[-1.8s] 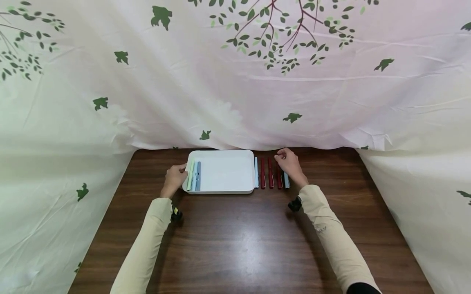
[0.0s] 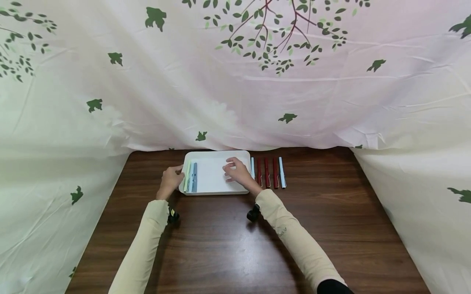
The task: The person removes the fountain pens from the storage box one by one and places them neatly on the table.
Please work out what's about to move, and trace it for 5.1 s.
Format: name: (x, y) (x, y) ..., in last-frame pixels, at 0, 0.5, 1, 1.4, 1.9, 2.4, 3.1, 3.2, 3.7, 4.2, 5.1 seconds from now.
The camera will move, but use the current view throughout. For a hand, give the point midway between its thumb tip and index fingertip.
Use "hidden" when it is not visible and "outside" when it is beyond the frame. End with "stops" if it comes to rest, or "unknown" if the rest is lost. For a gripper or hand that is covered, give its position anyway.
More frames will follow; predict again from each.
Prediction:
dark blue fountain pen: (195, 177) (195, 177) (195, 177) (195, 177) (194, 177) (200, 178) (200, 176) (201, 176) (202, 174) (202, 175) (214, 168)
right hand: (227, 165) (216, 170) (206, 173) (196, 176) (192, 182) (195, 184) (203, 179) (203, 180) (207, 180) (208, 180) (217, 173)

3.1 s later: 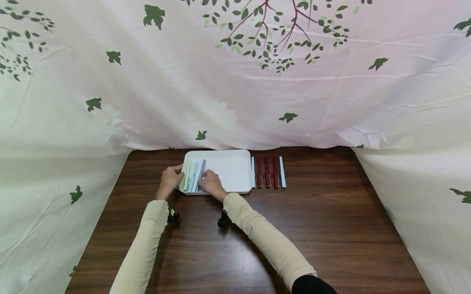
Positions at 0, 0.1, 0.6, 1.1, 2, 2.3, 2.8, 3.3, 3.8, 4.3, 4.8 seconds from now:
dark blue fountain pen: (200, 176) (201, 175) (202, 174) (202, 174) (214, 167) (219, 166) (226, 165) (238, 161) (250, 158) (264, 160) (276, 161)
right hand: (203, 179) (203, 180) (207, 179) (208, 180) (217, 172) (222, 172) (229, 168) (241, 165) (253, 163) (268, 164) (280, 164)

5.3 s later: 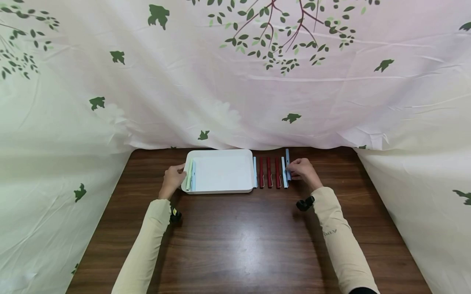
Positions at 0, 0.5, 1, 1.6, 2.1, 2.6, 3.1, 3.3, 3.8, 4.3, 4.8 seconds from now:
right hand: (292, 169) (296, 175) (295, 175) (296, 175) (297, 165) (279, 154) (264, 151) (256, 151) (241, 158) (226, 164) (216, 168)

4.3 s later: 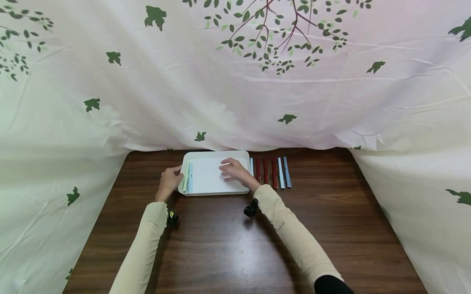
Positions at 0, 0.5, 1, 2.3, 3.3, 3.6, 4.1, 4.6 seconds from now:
right hand: (223, 166) (213, 170) (199, 176) (196, 178) (192, 181) (191, 183) (194, 184) (196, 183)

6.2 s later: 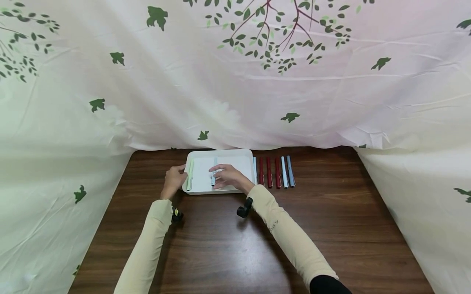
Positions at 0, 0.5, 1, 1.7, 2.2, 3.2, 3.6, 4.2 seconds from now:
light blue fountain pen: (214, 171) (227, 171) (236, 163) (261, 158) (285, 161) (298, 169) stops
right hand: (214, 174) (227, 169) (240, 168) (264, 162) (290, 165) (303, 173) stops

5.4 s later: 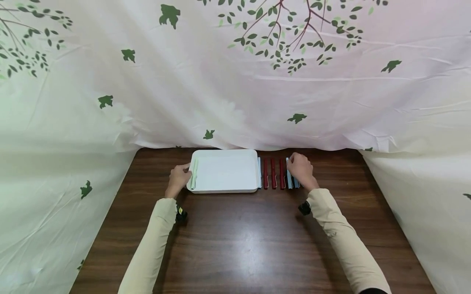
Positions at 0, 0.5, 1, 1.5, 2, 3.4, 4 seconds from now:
light green fountain pen: (194, 174) (194, 174) (194, 174) (194, 174) (194, 174) (198, 176) (223, 167)
right hand: (294, 163) (275, 158) (249, 160) (226, 169) (212, 170) (200, 180) (225, 166)

